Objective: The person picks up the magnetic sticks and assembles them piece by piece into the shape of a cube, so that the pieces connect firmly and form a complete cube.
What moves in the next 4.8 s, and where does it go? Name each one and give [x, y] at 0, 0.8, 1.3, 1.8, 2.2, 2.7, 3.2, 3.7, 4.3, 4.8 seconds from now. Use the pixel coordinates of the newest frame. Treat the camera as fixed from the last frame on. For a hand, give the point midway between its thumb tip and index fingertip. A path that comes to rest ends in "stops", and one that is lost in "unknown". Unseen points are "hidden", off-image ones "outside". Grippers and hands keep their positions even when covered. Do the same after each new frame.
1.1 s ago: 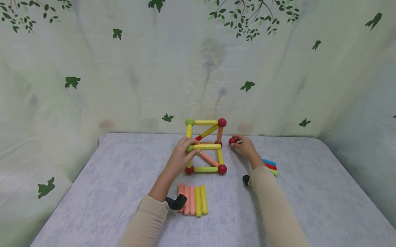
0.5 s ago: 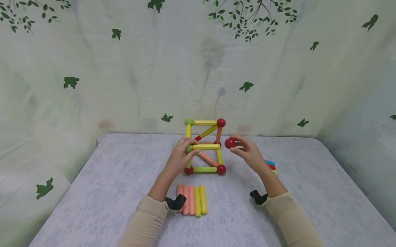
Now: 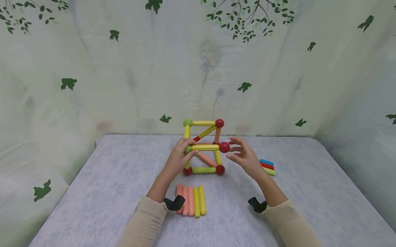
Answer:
long yellow magnetic stick: [202, 200] [203, 201] [208, 200] [224, 164] [223, 160] stops
long pink magnetic stick: [179, 194] [179, 194] [179, 194] [179, 194] [179, 194] [179, 194] [179, 194] [185, 200] [195, 183] [195, 169]
short green magnetic stick: [269, 172] [269, 172] [269, 172] [269, 172] [269, 172] [269, 172] [269, 172] [265, 174] [239, 168] [214, 166]
left hand: [192, 149] [192, 148] [192, 148] [192, 149] [192, 149] [185, 147] [173, 180] [184, 192] [191, 176] [187, 167]
right hand: [222, 147] [195, 191] [198, 189] [217, 159] [216, 156] [225, 156] [254, 165] [255, 173] [230, 169] [206, 169]

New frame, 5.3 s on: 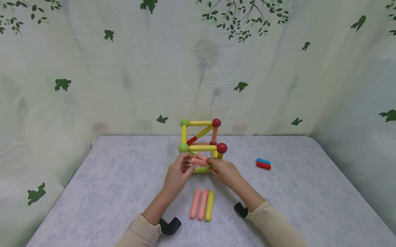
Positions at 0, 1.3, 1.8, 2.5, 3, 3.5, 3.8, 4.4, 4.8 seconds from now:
magnetic stick cube frame: [202, 148] [201, 148] [202, 148] [203, 147] [207, 147] [208, 148] [208, 148] [210, 148] [208, 151]
red magnetic ball: [222, 148] [222, 148] [222, 148] [221, 150] [212, 155] [208, 155] [208, 155] [198, 153] [189, 152]
long yellow magnetic stick: [220, 156] hidden hidden [219, 161] [211, 168] [207, 168] [207, 168] [198, 166] [189, 165]
long pink magnetic stick: [199, 162] [197, 158] [198, 157] [197, 156] [194, 152] [193, 151] hidden hidden hidden
short green magnetic stick: [210, 165] hidden hidden [210, 165] [203, 166] [200, 166] hidden hidden hidden
left hand: [190, 160] [182, 150] [182, 149] [181, 146] [180, 136] [176, 134] [200, 153] [195, 154] [185, 152]
right hand: [201, 167] [197, 162] [199, 161] [212, 151] [202, 155] [214, 148] [226, 136] [225, 145] [220, 155]

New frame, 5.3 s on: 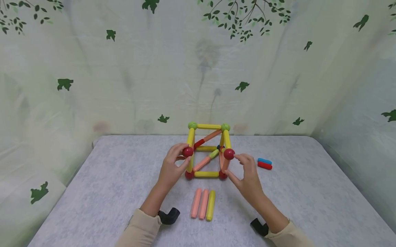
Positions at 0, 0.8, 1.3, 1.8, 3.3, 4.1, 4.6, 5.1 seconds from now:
long yellow magnetic stick: [211, 206] [214, 207] [207, 157] [209, 153] stops
long pink magnetic stick: [196, 203] [196, 203] [196, 203] [196, 203] [196, 203] [192, 195] [189, 186] [191, 179]
short red magnetic stick: [265, 165] [265, 165] [265, 165] [265, 165] [264, 166] [249, 166] [220, 174] [213, 171]
left hand: [184, 152] [184, 152] [184, 152] [183, 152] [194, 196] [191, 191] [185, 178] [183, 177]
right hand: [222, 164] [210, 206] [204, 161] [205, 156] [254, 163] [241, 168] [213, 176] [206, 174]

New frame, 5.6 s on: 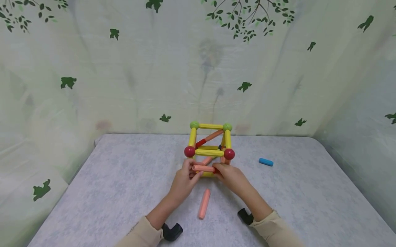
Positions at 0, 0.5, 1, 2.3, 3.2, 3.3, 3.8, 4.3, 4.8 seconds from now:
left hand: [195, 168] [195, 164] [199, 172] [189, 157] [188, 153] [188, 153] [186, 169] [204, 198] [199, 206]
right hand: [206, 172] [207, 173] [207, 173] [205, 172] [205, 168] [205, 167] [219, 174] [253, 160] [258, 168]

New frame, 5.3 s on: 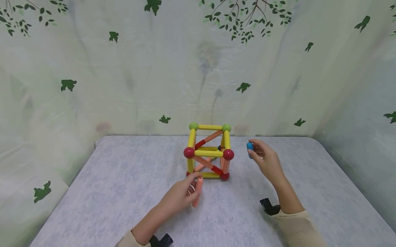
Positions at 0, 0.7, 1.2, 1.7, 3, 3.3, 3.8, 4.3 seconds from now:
long pink magnetic stick: [197, 193] [198, 173] [200, 129] [197, 127] [203, 128] [203, 130] [205, 134] [206, 135]
short blue magnetic stick: [250, 147] [221, 140] [218, 143] [218, 143] hidden [219, 148] stops
left hand: [197, 185] [192, 167] [190, 122] [192, 117] [194, 121] [190, 126] [191, 131] [191, 132]
right hand: [242, 146] [213, 139] [210, 143] [210, 143] [203, 134] [201, 134] [200, 136] [200, 138]

